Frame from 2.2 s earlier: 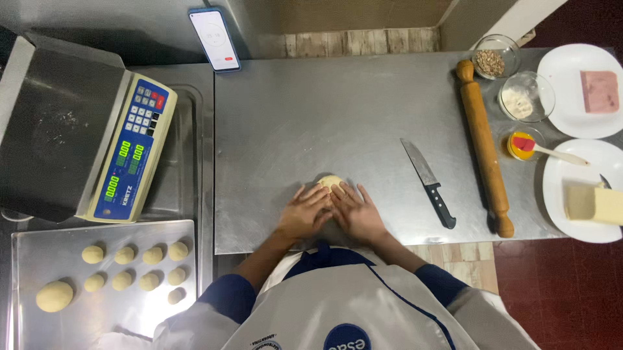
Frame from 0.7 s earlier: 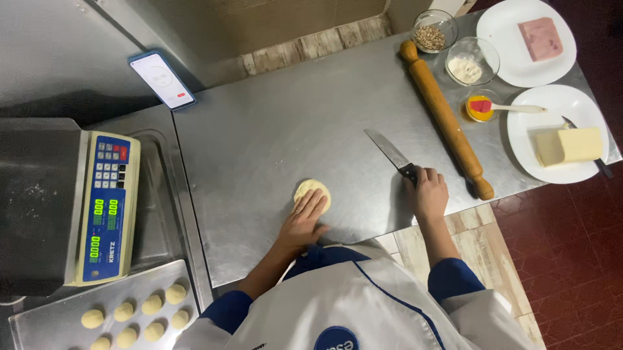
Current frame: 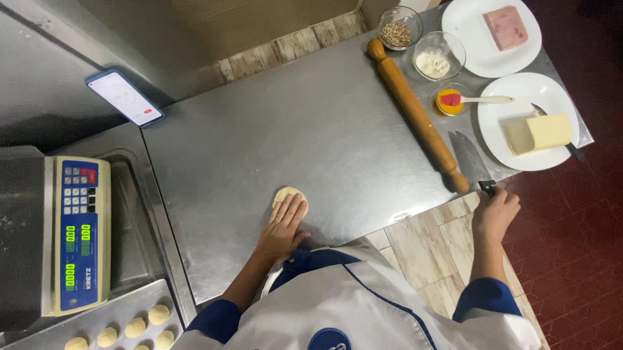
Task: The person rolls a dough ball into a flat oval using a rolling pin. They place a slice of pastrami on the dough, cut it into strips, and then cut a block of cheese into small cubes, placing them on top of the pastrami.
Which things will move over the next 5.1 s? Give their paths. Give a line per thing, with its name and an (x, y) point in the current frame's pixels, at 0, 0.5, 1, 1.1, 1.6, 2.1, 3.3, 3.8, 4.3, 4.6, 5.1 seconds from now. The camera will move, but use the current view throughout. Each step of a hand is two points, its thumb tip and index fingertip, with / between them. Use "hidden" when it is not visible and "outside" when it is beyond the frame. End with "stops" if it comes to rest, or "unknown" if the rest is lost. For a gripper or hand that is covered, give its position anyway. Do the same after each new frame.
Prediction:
black-handled kitchen knife: (483, 181) (467, 164) stops
wooden rolling pin: (419, 117) (419, 117) (414, 115) (411, 118) (300, 203) (292, 210) (277, 185) (286, 206) (290, 227) (293, 234) (291, 213)
left hand: (311, 234)/(305, 202) (292, 201)/(290, 187) (295, 196)/(290, 185) (293, 193)/(288, 182) (262, 227)/(249, 196) (264, 228)/(247, 209) (236, 178)/(209, 161) (245, 221)/(230, 201) (250, 258)/(237, 239) (247, 255)/(236, 239) (246, 233)/(230, 217)
right hand: (481, 190)/(493, 187) (469, 170)/(477, 162) (414, 145)/(434, 129) (409, 147)/(430, 133) (333, 213)/(325, 190) (326, 201)/(330, 173) (312, 153)/(321, 127) (326, 197)/(334, 170) (338, 223)/(341, 207) (340, 229)/(342, 211) (335, 203)/(340, 174)

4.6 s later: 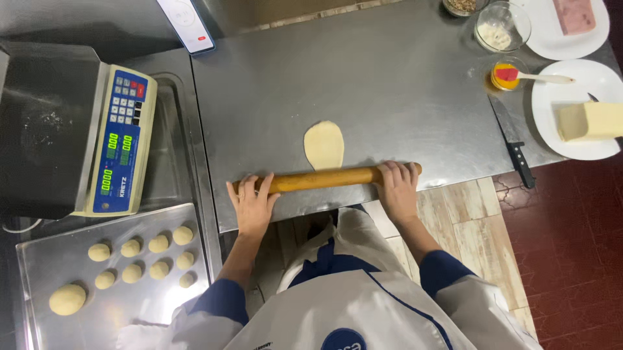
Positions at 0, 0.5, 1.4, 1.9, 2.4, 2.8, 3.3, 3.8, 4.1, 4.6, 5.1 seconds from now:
wooden rolling pin: (326, 179) (331, 154) (322, 112) (328, 146) (329, 163) (327, 139) (316, 107) (314, 104) (318, 123) (320, 152) (319, 158)
left hand: (278, 193)/(271, 174) (283, 167)/(269, 149) (272, 91)/(251, 70) (281, 159)/(268, 138) (276, 189)/(268, 168) (270, 141)/(259, 122) (255, 82)/(231, 66) (252, 77)/(226, 61) (263, 116)/(241, 96) (265, 176)/(247, 156) (279, 140)/(262, 123)
right hand: (373, 184)/(379, 164) (375, 152)/(385, 124) (368, 75)/(386, 52) (377, 147)/(392, 122) (385, 183)/(397, 157) (389, 121)/(390, 105) (374, 52)/(389, 40) (366, 59)/(387, 38) (374, 108)/(392, 84) (375, 171)/(397, 146) (352, 133)/(362, 113)

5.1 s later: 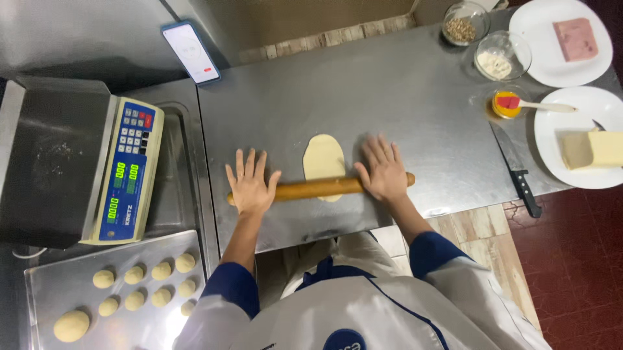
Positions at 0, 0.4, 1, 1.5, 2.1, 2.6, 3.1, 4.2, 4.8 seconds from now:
piece of pale dough: (324, 167) (324, 167) (324, 167) (328, 171) (350, 178) (325, 170) stops
wooden rolling pin: (320, 189) (324, 203) (380, 174) (423, 162) (391, 153) (346, 187) (330, 184) (322, 163) (337, 159)
left hand: (280, 171)/(264, 154) (292, 207)/(273, 179) (300, 158)/(300, 147) (331, 144)/(326, 138) (333, 164)/(326, 154) (279, 194)/(274, 182) (281, 190)/(269, 175) (274, 157)/(255, 134) (278, 143)/(273, 124)
right hand: (353, 164)/(363, 144) (353, 209)/(364, 177) (411, 221)/(432, 206) (436, 218)/(460, 211) (413, 204)/(437, 191) (380, 198)/(387, 179) (377, 170)/(384, 147) (375, 146)/(390, 122) (402, 142)/(404, 125)

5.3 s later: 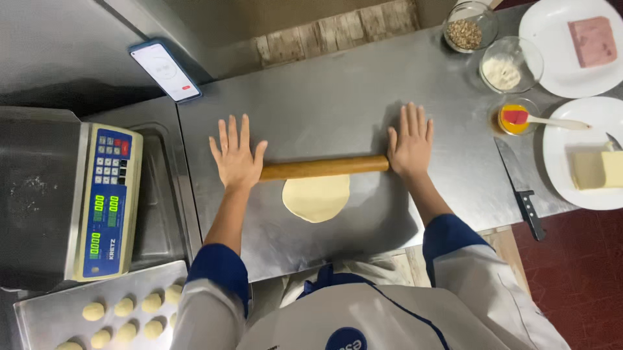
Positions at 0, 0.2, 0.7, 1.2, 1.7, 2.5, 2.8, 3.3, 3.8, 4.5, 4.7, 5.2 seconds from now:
wooden rolling pin: (324, 168) (325, 191) (306, 206) (292, 165) (304, 204) (304, 153) (311, 176) (309, 192) (312, 223) (316, 227) (356, 188) (434, 161)
left hand: (265, 142)/(246, 117) (268, 187)/(251, 163) (262, 225)/(241, 201) (240, 151)/(216, 131) (256, 215)/(242, 195) (244, 131)/(220, 111) (252, 179)/(236, 158) (261, 175)/(241, 157) (265, 225)/(255, 206) (266, 223)/(257, 205) (275, 185)/(270, 171) (326, 165)/(324, 150)
right hand: (389, 129)/(402, 108) (390, 172)/(397, 150) (366, 177)/(369, 157) (343, 120)/(358, 99) (365, 203)/(378, 176) (363, 106)/(377, 85) (376, 155)/(384, 131) (356, 156)/(371, 133) (367, 212)/(386, 185) (368, 237)/(372, 216) (399, 225)/(416, 205) (447, 208)/(474, 199)

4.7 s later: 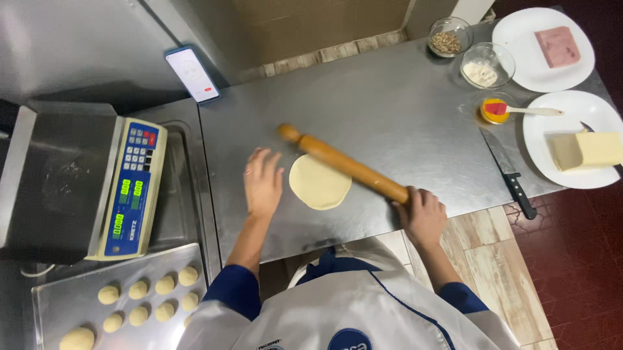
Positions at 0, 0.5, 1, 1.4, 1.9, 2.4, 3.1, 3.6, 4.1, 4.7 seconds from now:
piece of pale dough: (320, 181) (325, 183) (325, 182) (328, 191) (327, 186) (325, 179) stops
wooden rolling pin: (354, 169) (423, 145) (423, 140) (419, 141) (419, 141) (417, 140) (330, 194) (332, 181) (324, 138) (321, 175)
left hand: (282, 167)/(279, 154) (327, 160)/(326, 146) (330, 168)/(325, 158) (330, 183)/(331, 179) (312, 176)/(305, 170) (300, 189)/(297, 177) (293, 206)/(281, 185) (286, 188)/(278, 178) (279, 125)/(261, 107) (284, 199)/(272, 177)
right hand: (395, 206)/(410, 186) (438, 191)/(462, 181) (416, 175)/(431, 160) (336, 201)/(340, 171) (348, 175)/(345, 172) (415, 158)/(434, 138) (352, 204)/(350, 183) (388, 169)/(392, 152) (374, 103)/(389, 85) (393, 180)/(400, 157)

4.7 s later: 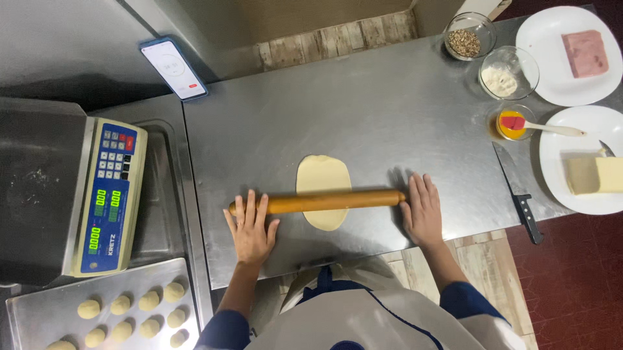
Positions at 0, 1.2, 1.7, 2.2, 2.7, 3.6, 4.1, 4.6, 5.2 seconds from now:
wooden rolling pin: (321, 202) (322, 181) (321, 195) (328, 229) (330, 253) (334, 236) (335, 228) (329, 220) (321, 250)
left hand: (279, 219)/(266, 196) (275, 198)/(258, 175) (264, 169)/(246, 152) (279, 223)/(262, 202) (277, 259)/(263, 236) (284, 233)/(271, 211) (276, 200)/(259, 178) (274, 181)/(256, 157) (262, 237)/(244, 218)
right hand: (399, 202)/(408, 178) (392, 181)/(406, 156) (365, 146)/(377, 126) (375, 212)/(387, 187) (375, 244)/(387, 217) (392, 216)/(410, 193) (369, 201)/(388, 177) (344, 202)/(364, 177) (344, 247)/(355, 218)

